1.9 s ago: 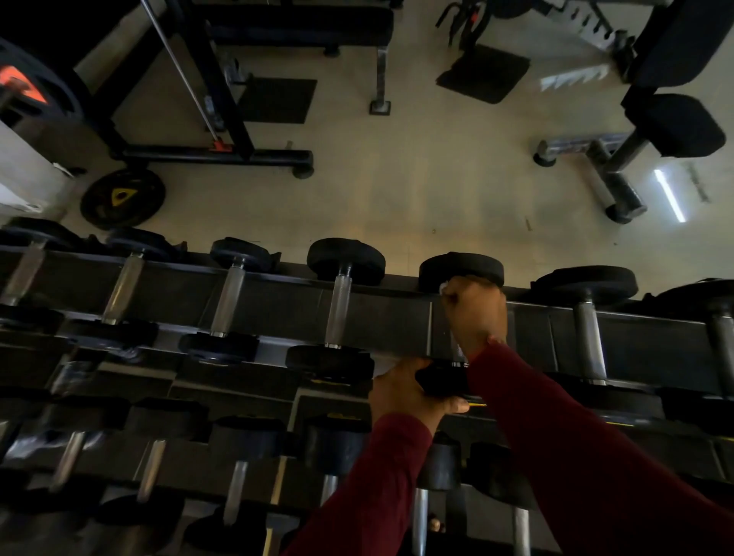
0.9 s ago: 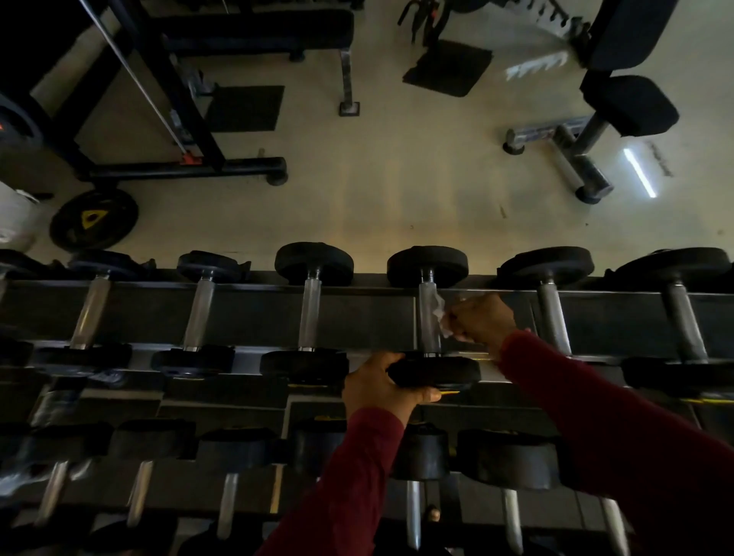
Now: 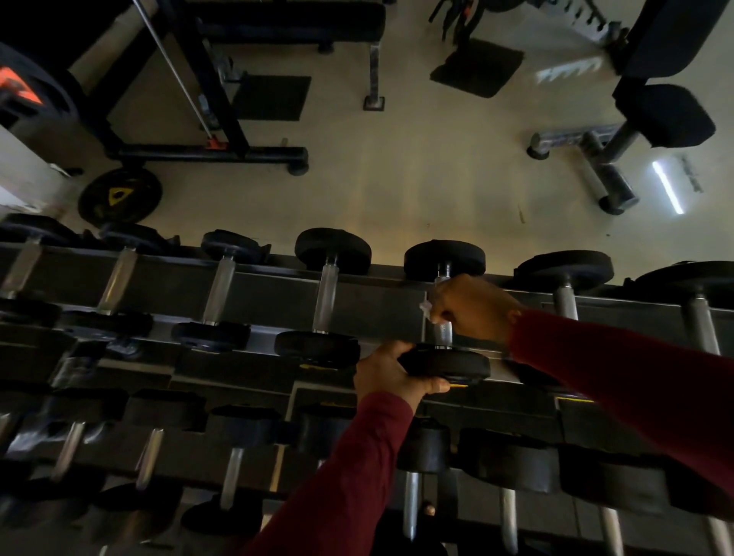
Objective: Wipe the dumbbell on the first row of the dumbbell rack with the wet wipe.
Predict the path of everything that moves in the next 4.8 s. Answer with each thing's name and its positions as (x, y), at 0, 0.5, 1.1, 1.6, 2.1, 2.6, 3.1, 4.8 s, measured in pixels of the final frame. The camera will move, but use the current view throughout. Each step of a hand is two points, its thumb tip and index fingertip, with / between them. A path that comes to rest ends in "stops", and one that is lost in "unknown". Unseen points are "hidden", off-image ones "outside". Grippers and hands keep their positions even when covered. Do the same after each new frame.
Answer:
white wet wipe: (425, 307) (440, 336) (454, 303) (449, 287) (444, 293) (426, 327) (433, 327) (563, 355)
left hand: (451, 386)/(418, 350) (448, 382)/(424, 350) (469, 387)/(467, 352) (463, 393)/(452, 353) (438, 389)/(416, 349) (442, 386)/(416, 348) (441, 385)/(414, 347) (604, 400)/(555, 360)
right hand: (444, 315)/(435, 313) (437, 324)/(429, 332) (461, 303)/(456, 298) (456, 299)/(456, 289) (453, 301)/(449, 292) (446, 326)/(437, 321) (436, 313)/(432, 310) (586, 339)/(583, 339)

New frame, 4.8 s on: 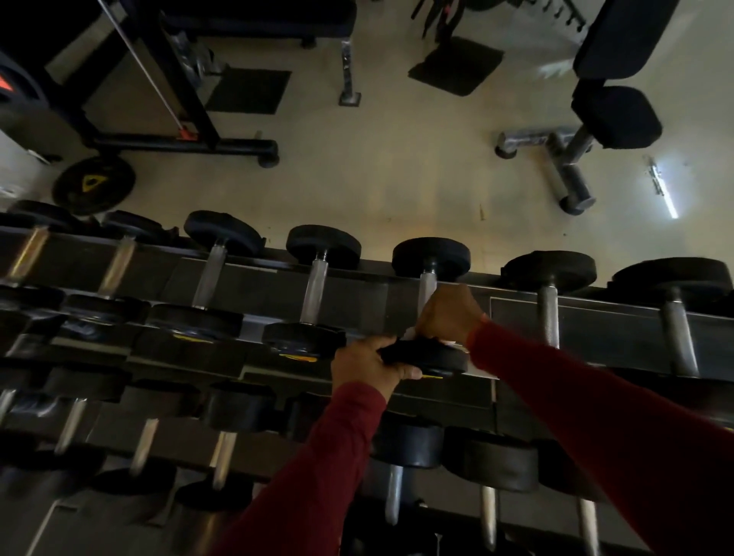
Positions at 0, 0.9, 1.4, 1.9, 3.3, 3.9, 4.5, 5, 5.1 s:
white wet wipe: (408, 334) (423, 285) (439, 275) (437, 276) (427, 281) (429, 322) (403, 315) (445, 295) (445, 293)
left hand: (425, 373)/(397, 337) (422, 372)/(397, 337) (422, 372)/(398, 337) (423, 373)/(399, 338) (424, 373)/(398, 338) (422, 374)/(399, 338) (420, 372)/(399, 339) (454, 379)/(451, 346) (451, 375)/(446, 346)
right hand: (427, 319)/(429, 319) (427, 282)/(431, 285) (442, 276)/(448, 275) (440, 277)/(445, 279) (437, 274)/(441, 273) (441, 317)/(441, 314) (415, 300)/(416, 303) (454, 293)/(459, 288) (455, 291)/(458, 284)

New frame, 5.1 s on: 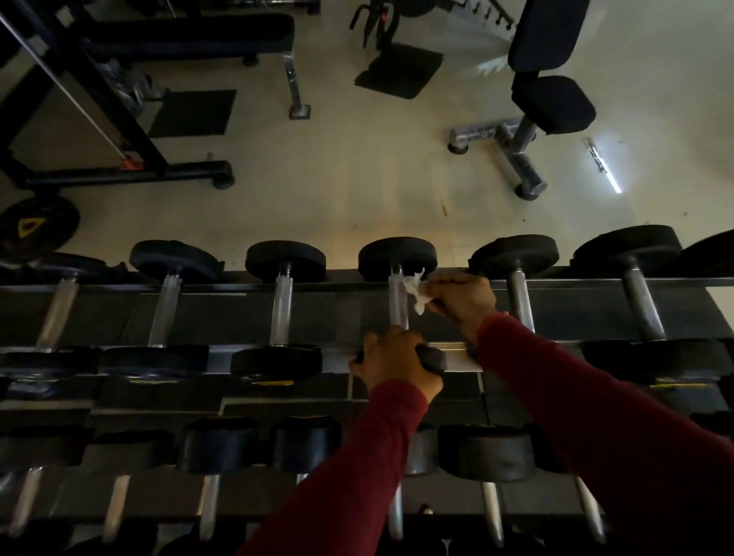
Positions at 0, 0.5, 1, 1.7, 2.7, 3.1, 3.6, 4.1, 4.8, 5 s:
white wet wipe: (416, 292) (407, 282) (406, 314) (382, 293) (551, 320) (513, 332) (518, 335) (517, 335) (521, 333) (523, 314)
left hand: (433, 375)/(424, 346) (431, 384)/(416, 346) (418, 377)/(390, 345) (403, 373)/(378, 350) (571, 371)/(524, 341) (568, 376)/(531, 343) (575, 375)/(520, 337) (564, 374)/(509, 341) stops
right hand: (426, 289)/(428, 282) (405, 277)/(412, 281) (413, 307)/(414, 311) (399, 280)/(397, 286) (561, 319)/(559, 323) (523, 321)/(534, 315) (529, 331)/(547, 325) (525, 326)/(539, 321) (538, 329)/(534, 321) (535, 304)/(535, 300)

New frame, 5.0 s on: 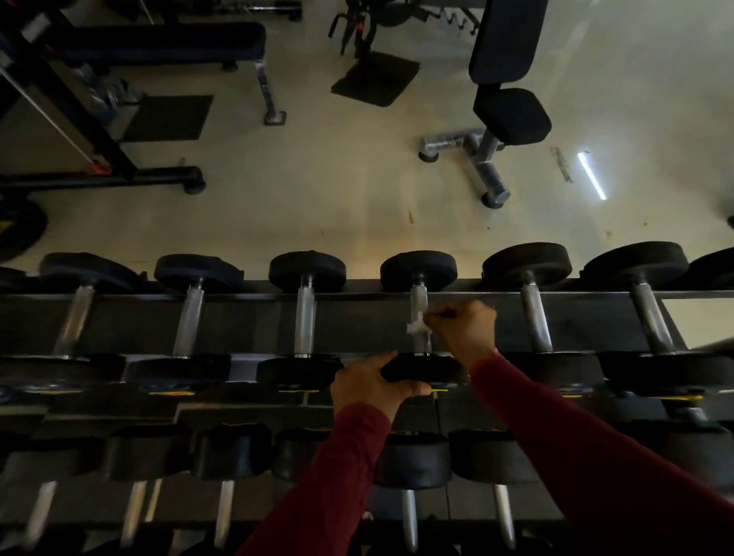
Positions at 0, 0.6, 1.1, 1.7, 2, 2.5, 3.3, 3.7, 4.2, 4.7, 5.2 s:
white wet wipe: (417, 327) (421, 288) (422, 287) (424, 290) (425, 291) (428, 326) (407, 308) (435, 305) (440, 298) (427, 312) (410, 297)
left hand: (431, 387)/(395, 353) (431, 380)/(398, 349) (429, 381)/(397, 349) (430, 382)/(397, 348) (431, 383)/(396, 348) (433, 385)/(396, 350) (428, 381)/(403, 350) (452, 403)/(445, 355) (456, 392)/(442, 358) (443, 391)/(427, 355) (433, 390)/(404, 350)
right hand: (428, 317)/(429, 313) (434, 286)/(435, 290) (433, 282)/(434, 285) (433, 295)/(433, 300) (431, 297)/(433, 295) (432, 331)/(433, 332) (409, 299)/(405, 301) (449, 305)/(447, 298) (455, 302)/(452, 292) (433, 309)/(443, 318) (417, 294)/(416, 295)

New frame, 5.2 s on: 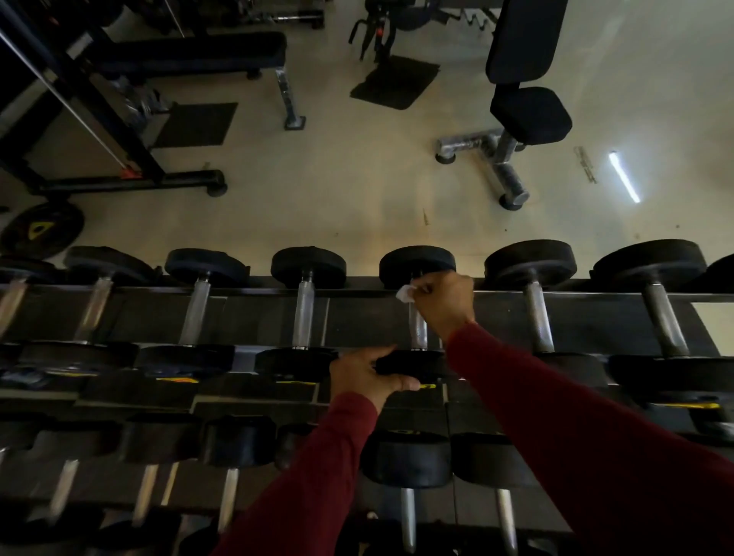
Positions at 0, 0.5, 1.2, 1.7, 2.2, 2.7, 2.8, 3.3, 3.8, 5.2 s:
white wet wipe: (406, 293) (401, 318) (471, 316) (576, 337) (531, 341) (532, 342) (528, 344) (533, 342) (543, 287) (525, 288)
left hand: (423, 385)/(398, 345) (421, 386)/(397, 347) (432, 365)/(432, 345) (612, 397)/(547, 363) (589, 384)/(530, 355) (587, 384)/(527, 351) (587, 386)/(533, 356) (585, 385)/(532, 354) (587, 383)/(525, 347) (582, 382)/(524, 346)
right hand: (413, 290)/(412, 291) (398, 309)/(407, 310) (479, 314)/(480, 304) (576, 333)/(580, 327) (538, 331)/(538, 327) (539, 332)/(548, 331) (535, 319)/(541, 326) (535, 337)/(542, 333) (544, 277)/(554, 284) (531, 282)/(526, 288)

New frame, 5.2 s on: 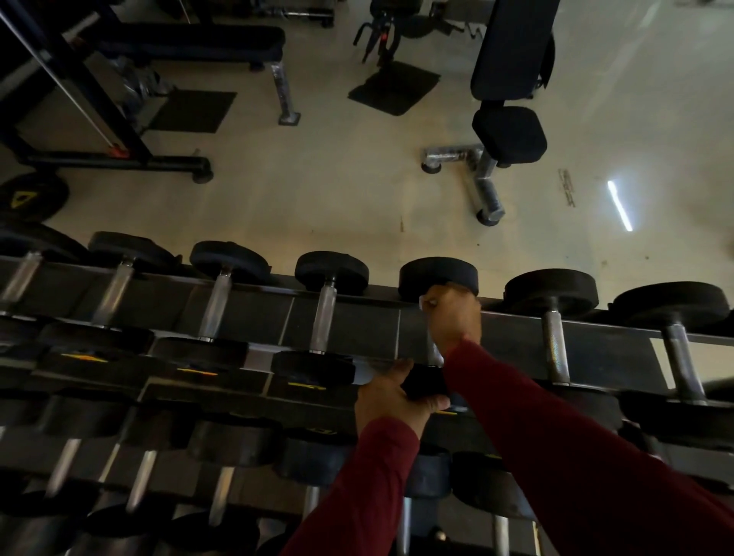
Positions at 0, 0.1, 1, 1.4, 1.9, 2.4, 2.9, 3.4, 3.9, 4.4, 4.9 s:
white wet wipe: (424, 303) (419, 305) (443, 349) (427, 311) (426, 318) (452, 324) (459, 320) (450, 327) (440, 310) (430, 331) hidden
left hand: (446, 397)/(409, 358) (448, 398)/(409, 359) (446, 397)/(409, 357) (446, 395)/(408, 355) (447, 395)/(410, 358) (461, 418)/(458, 371) (458, 422)/(454, 374) (456, 424)/(452, 373) (445, 415)/(418, 361) (429, 413)/(403, 364) (434, 414)/(399, 365)
right hand: (429, 298)/(425, 303) (425, 301)/(421, 299) (446, 353)/(451, 353) (433, 305)/(432, 300) (425, 312)/(422, 312) (458, 323)/(458, 317) (467, 320)/(463, 313) (449, 308)/(455, 325) (450, 308)/(444, 309) (439, 333)/(437, 330) (426, 351)/(425, 352)

